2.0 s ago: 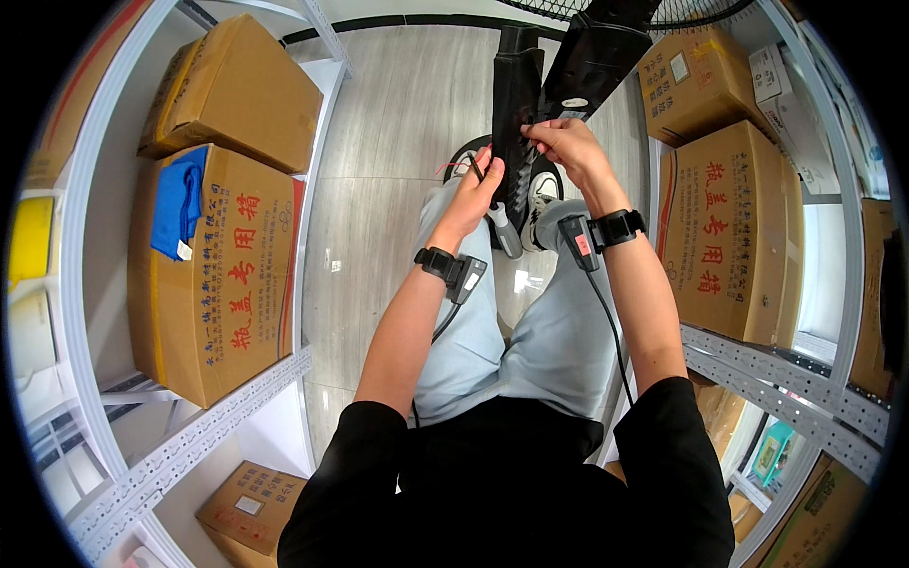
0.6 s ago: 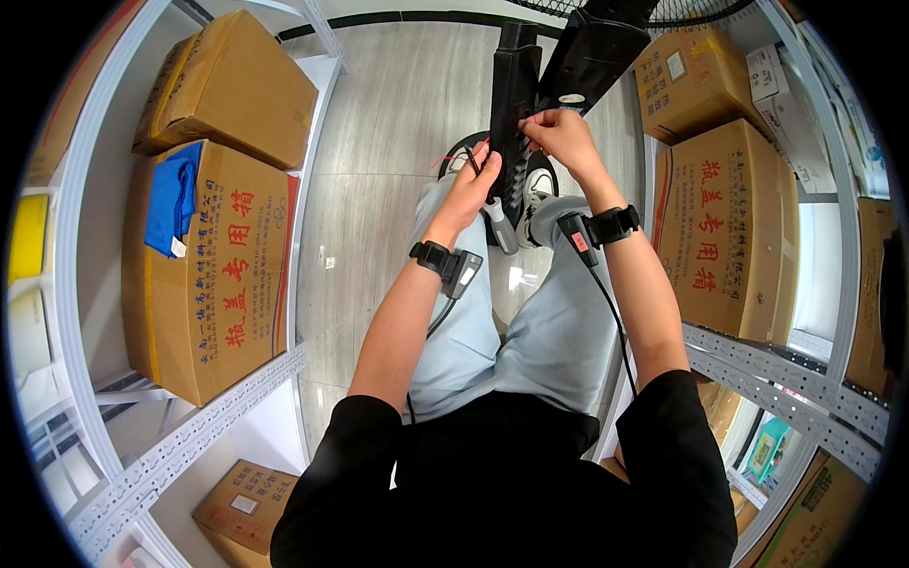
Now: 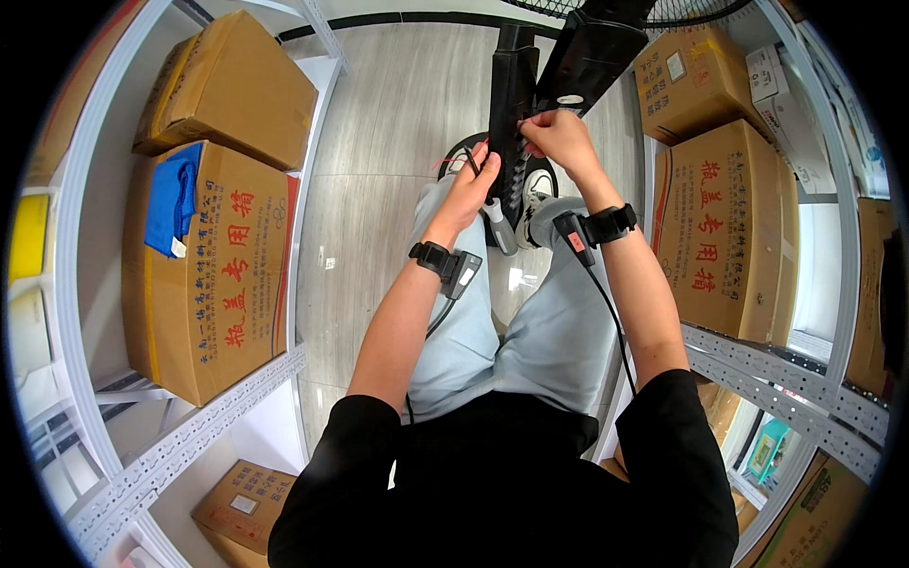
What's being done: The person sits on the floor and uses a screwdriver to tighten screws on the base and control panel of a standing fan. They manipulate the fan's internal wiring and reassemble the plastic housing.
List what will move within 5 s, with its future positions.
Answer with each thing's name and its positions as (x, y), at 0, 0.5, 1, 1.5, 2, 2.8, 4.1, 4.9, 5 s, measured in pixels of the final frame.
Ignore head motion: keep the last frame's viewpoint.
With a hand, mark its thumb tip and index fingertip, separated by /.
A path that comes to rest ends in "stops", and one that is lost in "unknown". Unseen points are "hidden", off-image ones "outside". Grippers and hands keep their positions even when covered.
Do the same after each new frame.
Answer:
black fan control panel cover: (511, 116) (505, 115) (476, 119) (476, 128) (484, 132) (502, 129) (501, 128) stops
gray-handled screwdriver: (491, 207) (486, 206) (478, 195) (510, 192) (560, 185) stops
left hand: (498, 153)/(490, 140) (484, 151)/(488, 136) (454, 138)/(470, 132) (447, 139)/(468, 126) (482, 154)/(478, 135) (514, 190)/(475, 121) (512, 187)/(472, 118) (498, 167)/(483, 128) (499, 164)/(485, 129)
right hand: (520, 127)/(526, 133) (519, 127)/(524, 122) (496, 231)/(512, 199) (524, 220)/(535, 203) (540, 198)/(542, 188) (533, 200)/(536, 179) stops

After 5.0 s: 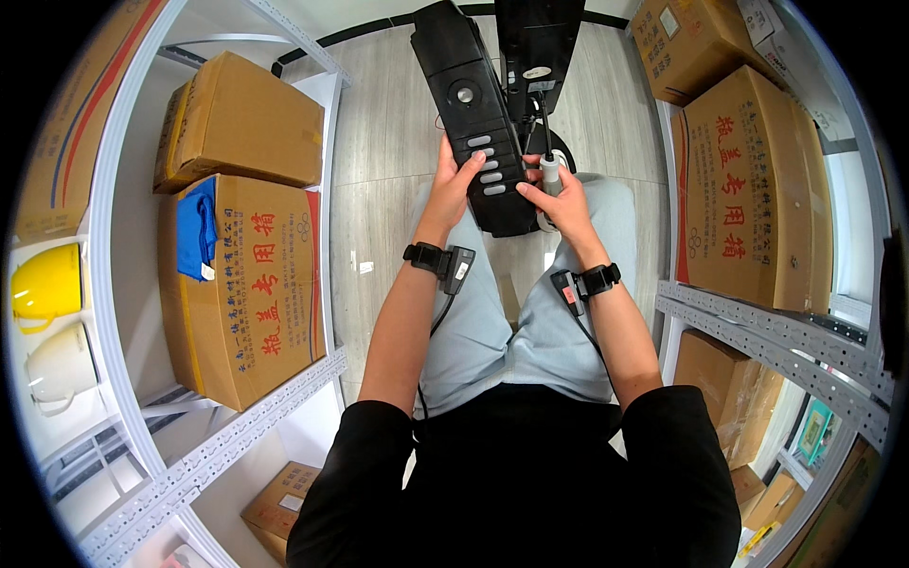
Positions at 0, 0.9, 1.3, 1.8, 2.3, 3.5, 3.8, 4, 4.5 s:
black fan control panel cover: (473, 116) (475, 117) (480, 118) (484, 119) (459, 118) (424, 133) (417, 113) (418, 74) (461, 53)
gray-handled screwdriver: (550, 168) (550, 165) (553, 164) (556, 166) (532, 172) (587, 92) (608, 115) (630, 115) (624, 68)
left hand: (482, 154)/(466, 121) (486, 162)/(464, 122) (497, 177)/(468, 120) (503, 189)/(468, 120) (489, 165)/(462, 124) (443, 150)/(459, 133) (461, 158)/(440, 119) (455, 126)/(430, 82) (463, 104)/(465, 75)
right hand: (520, 187)/(526, 160) (521, 186)/(525, 159) (525, 182)/(528, 158) (528, 184)/(530, 159) (513, 194)/(521, 163) (556, 77)/(565, 66) (578, 100)/(579, 96) (604, 96)/(600, 92) (600, 56)/(590, 50)

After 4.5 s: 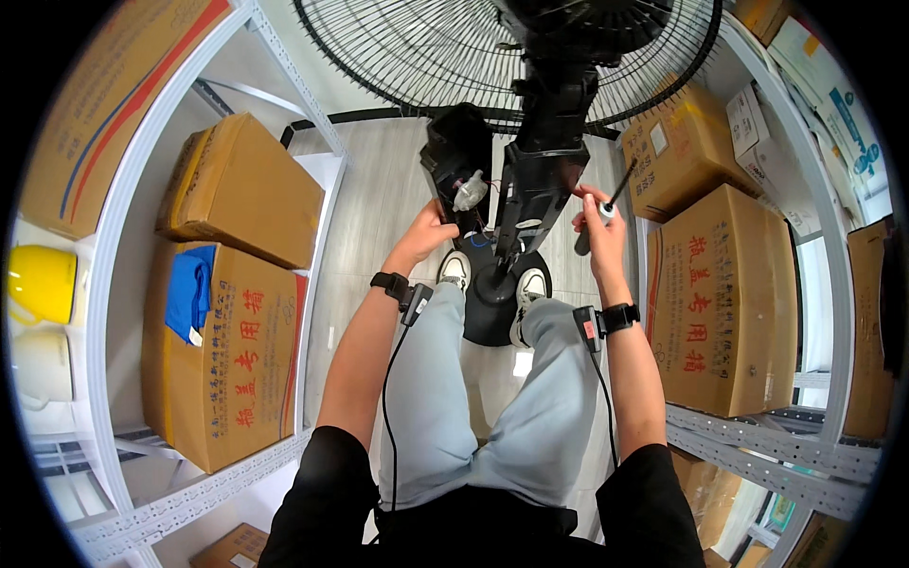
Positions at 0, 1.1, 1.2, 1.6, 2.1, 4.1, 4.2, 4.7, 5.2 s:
black fan control panel cover: (460, 177) hidden hidden (523, 179) (518, 180) (525, 189) stops
gray-handled screwdriver: (606, 210) (569, 226) (562, 222) (549, 216) (566, 221) (558, 258) stops
left hand: (454, 231)/(460, 200) (488, 208)/(490, 186) (487, 209)/(489, 185) (479, 207)/(486, 185) (469, 208)/(478, 190) (486, 205)/(515, 217) (485, 205)/(514, 216) (492, 233)/(504, 217) (490, 225)/(502, 214)
right hand: (587, 198)/(578, 190) (547, 219)/(541, 216) (540, 219)/(536, 215) (528, 216)/(526, 215) (548, 217)/(538, 216) (558, 228)/(548, 235) stops

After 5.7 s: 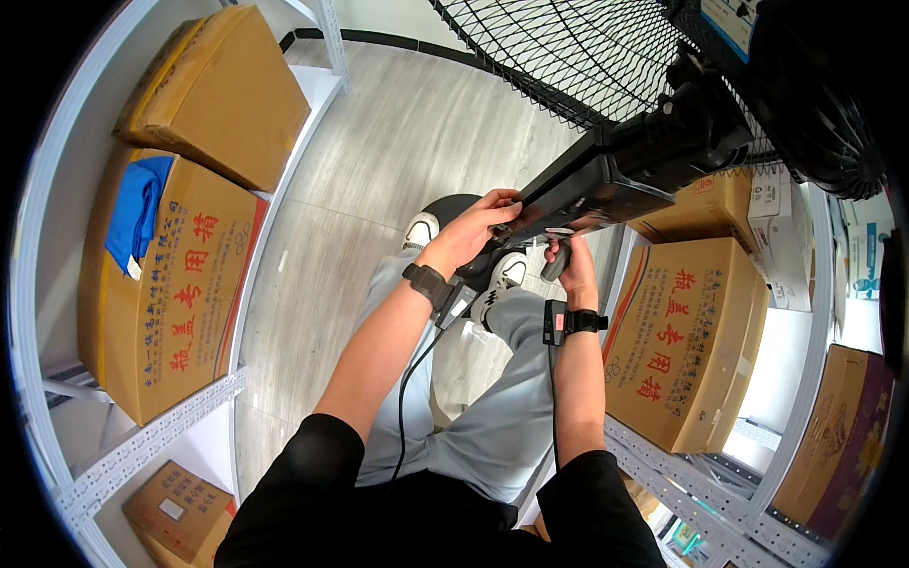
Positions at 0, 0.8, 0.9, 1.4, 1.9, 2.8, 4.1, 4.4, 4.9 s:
black fan control panel cover: (554, 173) (552, 173) (552, 172) (557, 180) (558, 179) (553, 183) (575, 174) (584, 170) (564, 175)
gray-handled screwdriver: (560, 256) (560, 255) (559, 255) (564, 256) (563, 255) (560, 256) (671, 229) stops
left hand: (513, 203)/(523, 196) (507, 212)/(520, 182) (504, 212)/(518, 182) (507, 218)/(519, 192) (509, 213)/(518, 193) (537, 243)/(529, 186) (616, 214)/(591, 127) (623, 205)/(602, 128) (590, 218)/(576, 121)
right hand: (572, 225)/(555, 227) (573, 227)/(558, 226) (570, 225)/(559, 227) (578, 222)/(562, 227) (577, 222)/(561, 226) (577, 222)/(555, 229) (646, 208)/(644, 188) (650, 206)/(645, 188) (652, 214)/(651, 189)

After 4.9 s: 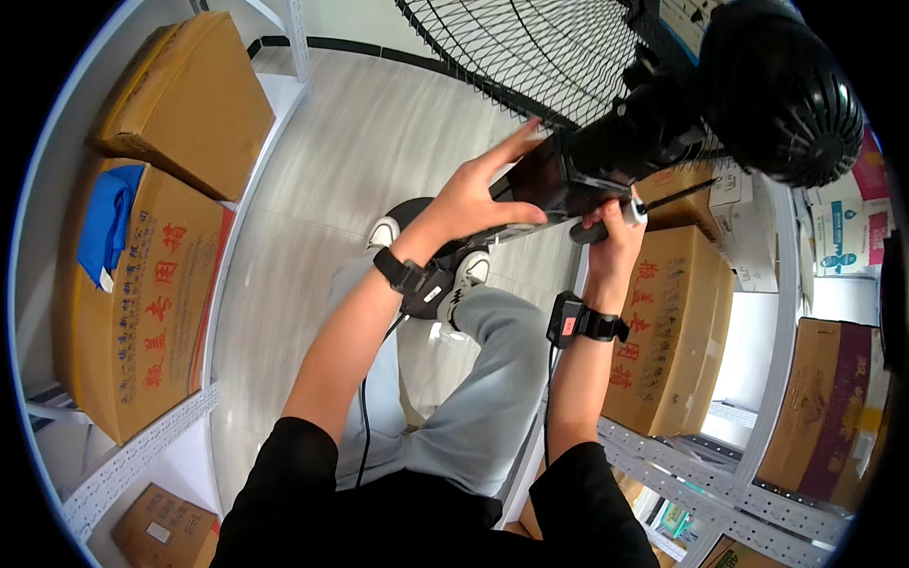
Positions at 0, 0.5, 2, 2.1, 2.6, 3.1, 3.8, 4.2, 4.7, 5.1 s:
black fan control panel cover: (520, 169) (504, 183) (512, 179) (512, 180) (512, 185) (521, 192) (512, 183) (505, 176) (485, 175) (472, 167)
gray-handled screwdriver: (633, 212) (632, 207) (518, 253) (518, 253) (519, 258) (521, 262) (514, 230) (520, 236) (536, 224) (498, 239)
left hand: (547, 208)/(531, 117) (489, 237)/(486, 198) (482, 243)/(474, 202) (481, 243)/(475, 205) (485, 246)/(477, 207) (489, 247)/(482, 200) (491, 229)/(489, 188) (489, 216)/(486, 175) (464, 213)/(455, 160) (462, 212)/(450, 158)
right hand: (608, 201)/(606, 178) (613, 193)/(611, 173) (528, 218)/(512, 225) (528, 220)/(512, 226) (533, 217)/(515, 227) (527, 235)/(519, 230) (498, 231)/(499, 209) (509, 238)/(508, 212) (532, 218)/(529, 201) (504, 213)/(478, 229)

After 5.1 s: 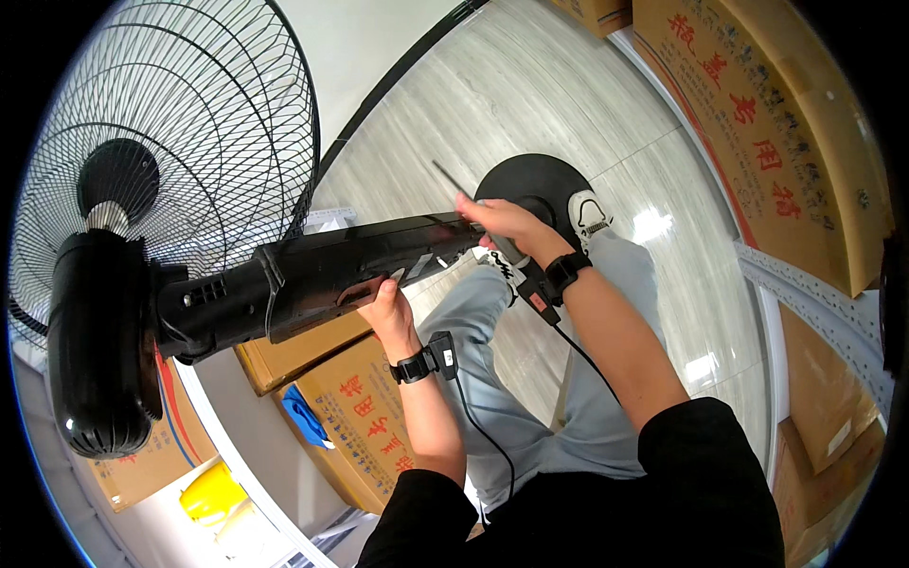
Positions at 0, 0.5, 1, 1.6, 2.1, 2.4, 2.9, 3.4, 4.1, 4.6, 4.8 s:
black fan control panel cover: (369, 233) (366, 234) (374, 235) (371, 217) (397, 190) (414, 174) (424, 173) (406, 185) (398, 191) (390, 189) (397, 179)
gray-handled screwdriver: (481, 216) (466, 221) (470, 215) (464, 214) (472, 196) (506, 199) (504, 221) (478, 216) (474, 206) (518, 221) (537, 238)
left hand: (387, 282)/(351, 254) (397, 281)/(352, 259) (413, 286)/(374, 269) (429, 266)/(406, 249) (446, 243)/(414, 222) (458, 245)/(430, 217) (455, 249)/(416, 218) (448, 249)/(410, 218) (437, 254)/(395, 223) (446, 244)/(403, 221) (452, 238)/(416, 214)
right hand: (449, 202)/(462, 225) (451, 252)/(445, 214) (461, 254)/(452, 220) (446, 252)/(446, 212) (452, 218)/(444, 187) (481, 190)/(483, 186) (475, 195)/(482, 184) (462, 203)/(463, 190) (448, 202)/(450, 185) (487, 227)/(488, 188) (505, 247)/(509, 206)

